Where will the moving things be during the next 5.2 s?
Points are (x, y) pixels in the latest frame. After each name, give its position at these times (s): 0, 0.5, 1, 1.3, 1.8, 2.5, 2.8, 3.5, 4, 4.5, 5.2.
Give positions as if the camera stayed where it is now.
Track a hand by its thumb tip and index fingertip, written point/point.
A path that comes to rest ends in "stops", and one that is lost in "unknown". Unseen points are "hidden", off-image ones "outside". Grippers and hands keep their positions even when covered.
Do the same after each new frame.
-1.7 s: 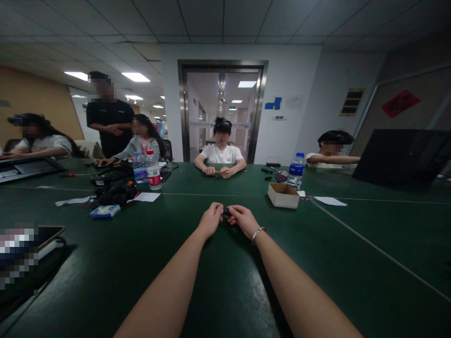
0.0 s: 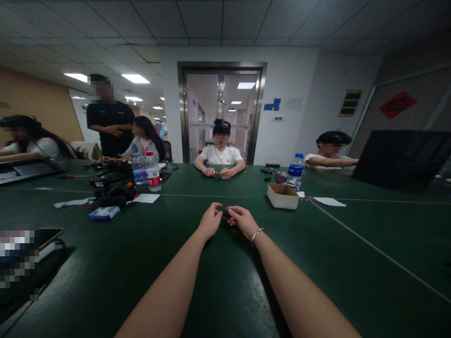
left hand: (220, 211)/(221, 207) (221, 210)/(223, 208) (220, 211)/(222, 207) (220, 212)/(222, 207) (219, 209)/(223, 208) (221, 210)/(223, 209) (222, 214)/(222, 207) (222, 214)/(221, 206) (221, 213)/(220, 205) (223, 212)/(222, 206) (222, 206)/(220, 219)

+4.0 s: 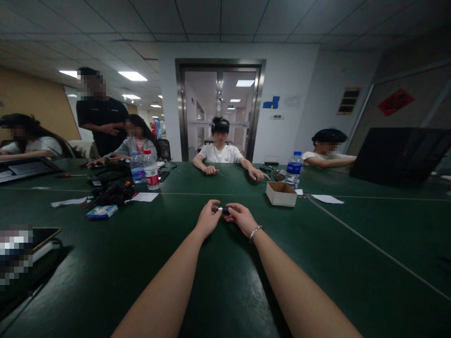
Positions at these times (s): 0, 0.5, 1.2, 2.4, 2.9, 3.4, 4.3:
left hand: (220, 211)/(219, 203) (221, 210)/(221, 204) (221, 204)/(219, 216) unknown

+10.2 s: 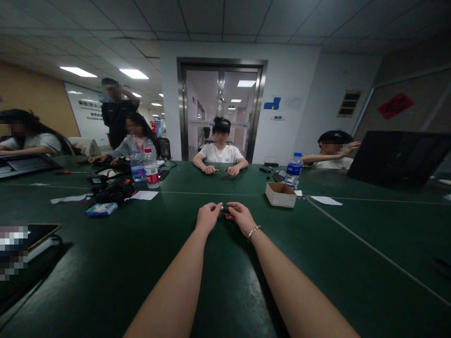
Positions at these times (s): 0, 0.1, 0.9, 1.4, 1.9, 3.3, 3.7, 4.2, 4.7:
left hand: (222, 204)/(221, 212) (223, 206)/(221, 205) (223, 206)/(223, 208) (224, 208)/(222, 209) (224, 207)/(223, 208) (222, 204)/(222, 209) (223, 208)/(223, 207) (222, 207)/(223, 207) (226, 204)/(227, 199)
right hand: (228, 209)/(227, 205) (229, 209)/(227, 205) (228, 208)/(227, 205) (229, 208)/(228, 204) (228, 209)/(228, 205) (229, 210)/(228, 205) (229, 209)/(228, 205) (228, 208)/(228, 205) (234, 199)/(231, 209)

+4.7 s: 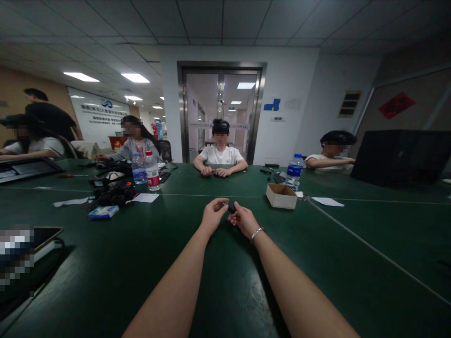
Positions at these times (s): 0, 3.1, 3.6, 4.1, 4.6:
right hand: (234, 201)/(232, 211) (234, 219)/(230, 214) (229, 219)/(231, 211) stops

